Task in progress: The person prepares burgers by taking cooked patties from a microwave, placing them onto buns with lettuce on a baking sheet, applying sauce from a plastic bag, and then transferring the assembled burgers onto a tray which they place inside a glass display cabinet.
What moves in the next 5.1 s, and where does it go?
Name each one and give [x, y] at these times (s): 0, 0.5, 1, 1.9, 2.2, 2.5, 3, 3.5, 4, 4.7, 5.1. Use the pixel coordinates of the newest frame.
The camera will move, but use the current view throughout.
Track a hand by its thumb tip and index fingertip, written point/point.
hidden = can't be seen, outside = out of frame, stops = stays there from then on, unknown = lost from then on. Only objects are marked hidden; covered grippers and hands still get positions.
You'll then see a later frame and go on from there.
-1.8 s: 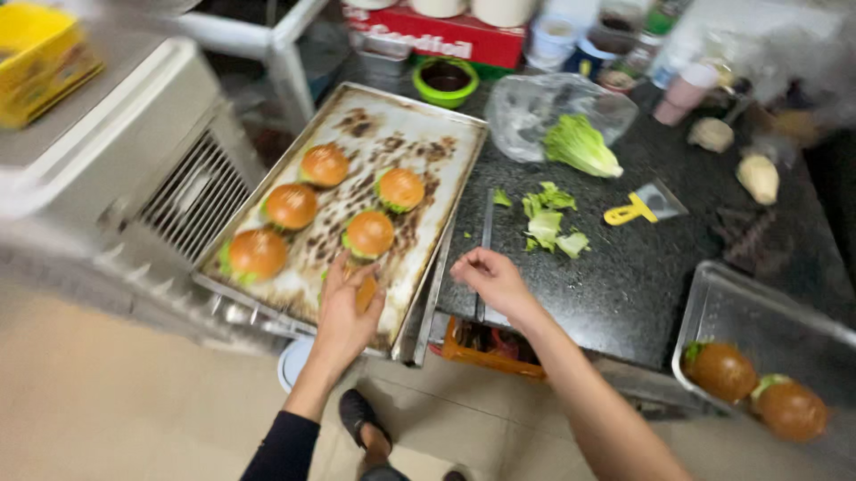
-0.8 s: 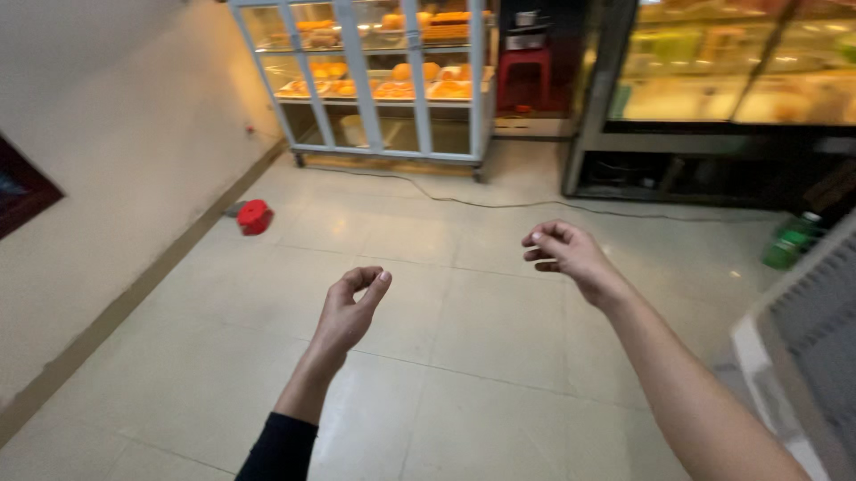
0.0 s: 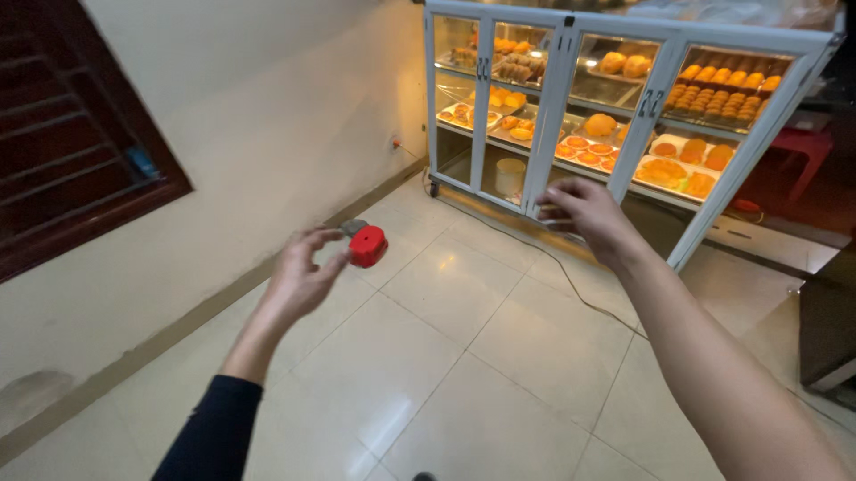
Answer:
left hand: [347, 253]/[336, 234] [368, 102]/[355, 84] [391, 52]/[378, 32] outside outside outside outside outside outside outside outside
right hand: [554, 191]/[548, 194] [505, 108]/[501, 117] [460, 59]/[459, 60] [510, 3]/[531, 2] [512, 5]/outside [521, 13]/[543, 1] [525, 14]/[545, 2] [530, 15]/[538, 12] outside outside outside

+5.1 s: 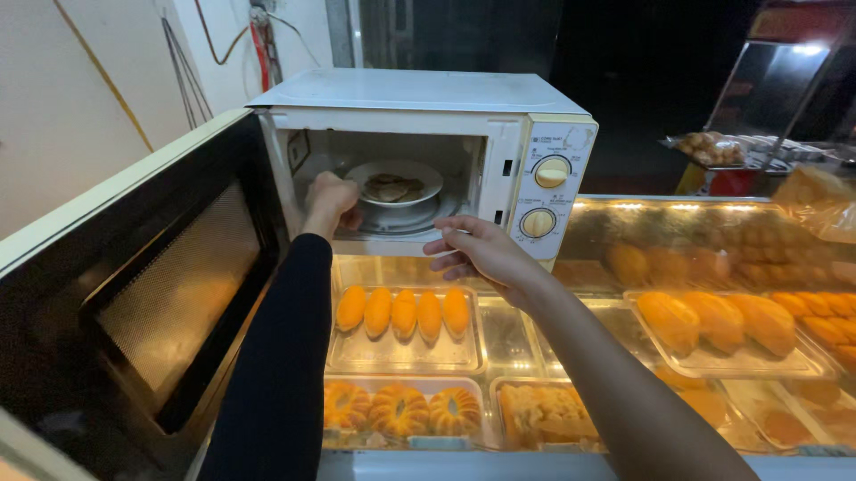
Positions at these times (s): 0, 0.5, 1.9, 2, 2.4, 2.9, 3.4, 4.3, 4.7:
round white plate: [393, 184] [393, 183] outside hidden hidden hidden hidden hidden hidden
left hand: [352, 186]/[353, 198] [364, 187]/[366, 192] outside outside unknown
right hand: [449, 230]/[436, 227] [480, 238]/[467, 239] outside unknown

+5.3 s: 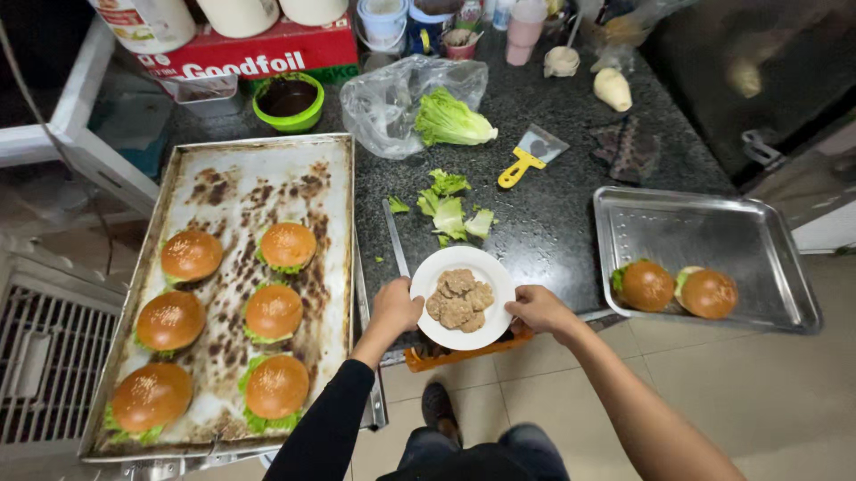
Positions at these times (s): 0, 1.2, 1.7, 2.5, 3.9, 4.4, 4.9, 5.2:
round white plate: [463, 297] [402, 211] stops
sesame bun with lettuce: [276, 387] [315, 291] [329, 279] [502, 180] [422, 199] [304, 255] [291, 303] [270, 285]
sesame bun with lettuce: [273, 311] [273, 311] [273, 311] [273, 311] [273, 311] [273, 311] [288, 240] [302, 238]
cooked meat patty: hidden hidden [463, 205] [432, 219] hidden hidden hidden hidden
left hand: [420, 297]/[415, 289] [285, 282]/[259, 306] [337, 274]/[306, 282] [434, 212]/[422, 207] [390, 203]/[367, 181] [309, 253]/[272, 249] [307, 298]/[277, 290] [273, 285]/[254, 279]
right hand: [508, 306]/[508, 310] [402, 214]/[400, 219] [367, 241]/[361, 241] [495, 199]/[518, 169] [447, 192]/[425, 189] [343, 240]/[337, 224] [284, 247]/[305, 208] [298, 265]/[312, 207]

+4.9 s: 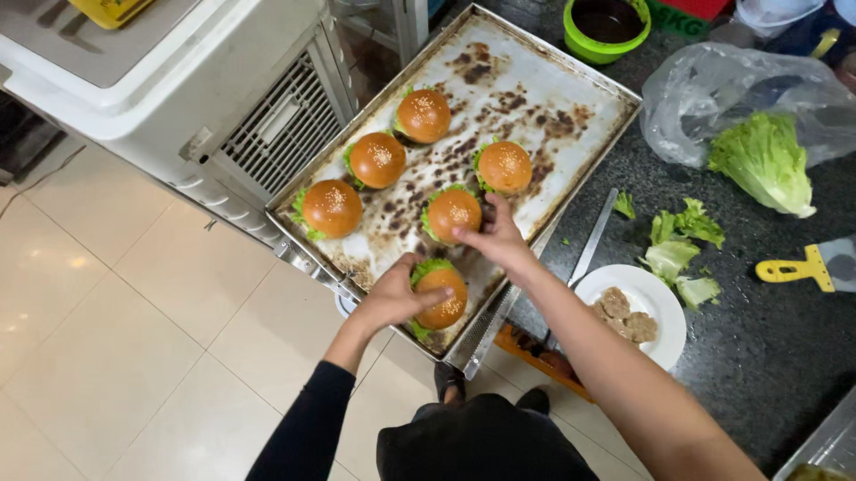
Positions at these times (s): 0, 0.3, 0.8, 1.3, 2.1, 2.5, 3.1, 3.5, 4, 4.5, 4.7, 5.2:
sesame bun with lettuce: [437, 295] [433, 274] stops
sesame bun with lettuce: [453, 215] [467, 217] [544, 203] [775, 287] [801, 286] [806, 287] [618, 223] [459, 201] [482, 200] stops
sesame bun with lettuce: [504, 167] [504, 167] [504, 167] [504, 167] [504, 167] [504, 167] [504, 167] [504, 167] [482, 134] [505, 129] [567, 140] [690, 239]
cooked meat patty: hidden [615, 330] [607, 302] [600, 275] [701, 266] [695, 273] hidden hidden hidden hidden hidden hidden
left hand: [449, 294]/[419, 258] [429, 267]/[411, 243] [439, 224]/[428, 205] [590, 309]/[598, 287] [695, 264]/[689, 238] [681, 272]/[680, 243] [574, 218]/[520, 170] [458, 207]/[423, 182] [429, 196]/[410, 180] [433, 185]/[424, 169] [463, 184]/[461, 169] [552, 252]/[570, 242]
right hand: [452, 226]/[488, 191] [450, 245]/[496, 197] [525, 235]/[551, 182] [723, 313]/[748, 263] [741, 317]/[728, 256] [733, 313]/[718, 251] [579, 245]/[593, 197] [544, 192]/[544, 172] [466, 164]/[518, 131] [485, 168]/[519, 127] [547, 183]/[583, 142] [661, 261]/[683, 234]

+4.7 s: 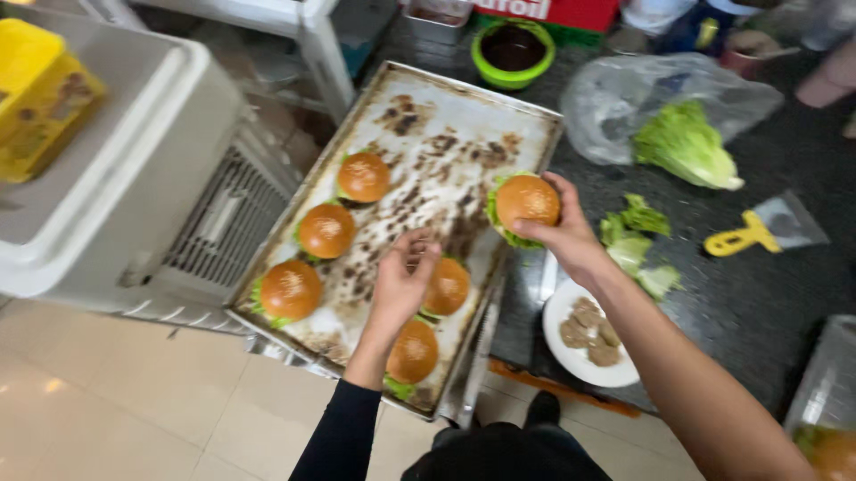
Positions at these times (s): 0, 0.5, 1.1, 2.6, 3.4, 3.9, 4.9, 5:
sesame bun with lettuce: [526, 204] [657, 269] [707, 272] [471, 219] [507, 220] stops
sesame bun with lettuce: [290, 290] [290, 290] [290, 290] [290, 290] [338, 287] [362, 295] [702, 291] [711, 292]
cooked meat patty: [575, 333] [575, 333] [626, 301] hidden hidden hidden hidden hidden
cooked meat patty: hidden hidden hidden hidden hidden [628, 362] [576, 318] [578, 314]
left hand: [437, 250]/[431, 232] [540, 290]/[556, 275] [563, 291]/[560, 282] [374, 265]/[355, 244] [322, 266]/[295, 276] [366, 281]/[328, 273] [567, 317]/[558, 295] [566, 313]/[555, 299]
right hand: [519, 229]/[545, 178] [649, 282]/[664, 246] [704, 284]/[686, 248] [470, 209]/[494, 182] [436, 233]/[447, 183] [415, 282]/[423, 236] [692, 316]/[712, 267] [707, 317]/[713, 271]

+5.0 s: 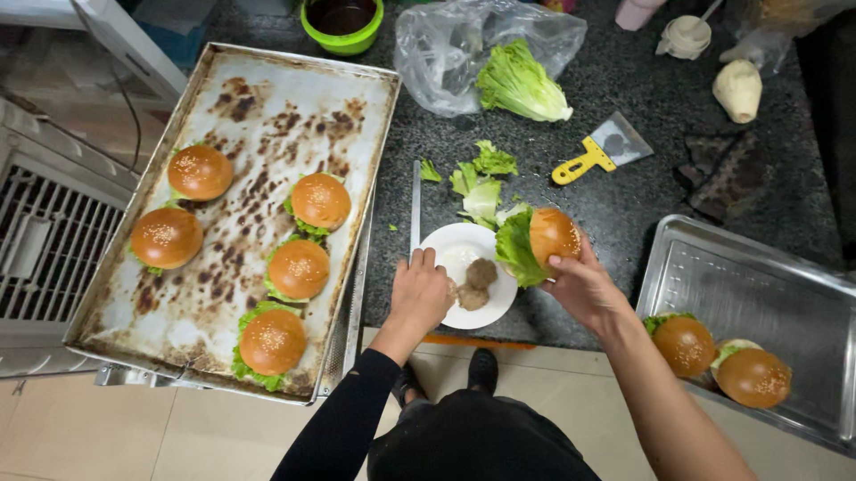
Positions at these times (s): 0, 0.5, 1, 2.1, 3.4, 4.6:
sesame bun with lettuce: [548, 239] [529, 237] [491, 225] [217, 334] [238, 357] [238, 357]
sesame bun with lettuce: [166, 238] [166, 238] [166, 238] [166, 238] [211, 263] [617, 234]
cooked meat patty: [451, 287] [428, 255] [462, 228] hidden hidden hidden
cooked meat patty: [481, 273] [481, 273] [481, 273] [481, 273] [481, 273] [515, 274]
left hand: [450, 288]/[439, 278] [439, 255]/[426, 239] [468, 241]/[457, 221] [236, 313]/[203, 300] [235, 236]/[217, 231] [499, 282]/[492, 263]
right hand: [552, 262]/[558, 218] [546, 250]/[522, 229] [506, 241]/[483, 217] [324, 243]/[313, 221] [332, 244]/[333, 215] [621, 253]/[596, 219]

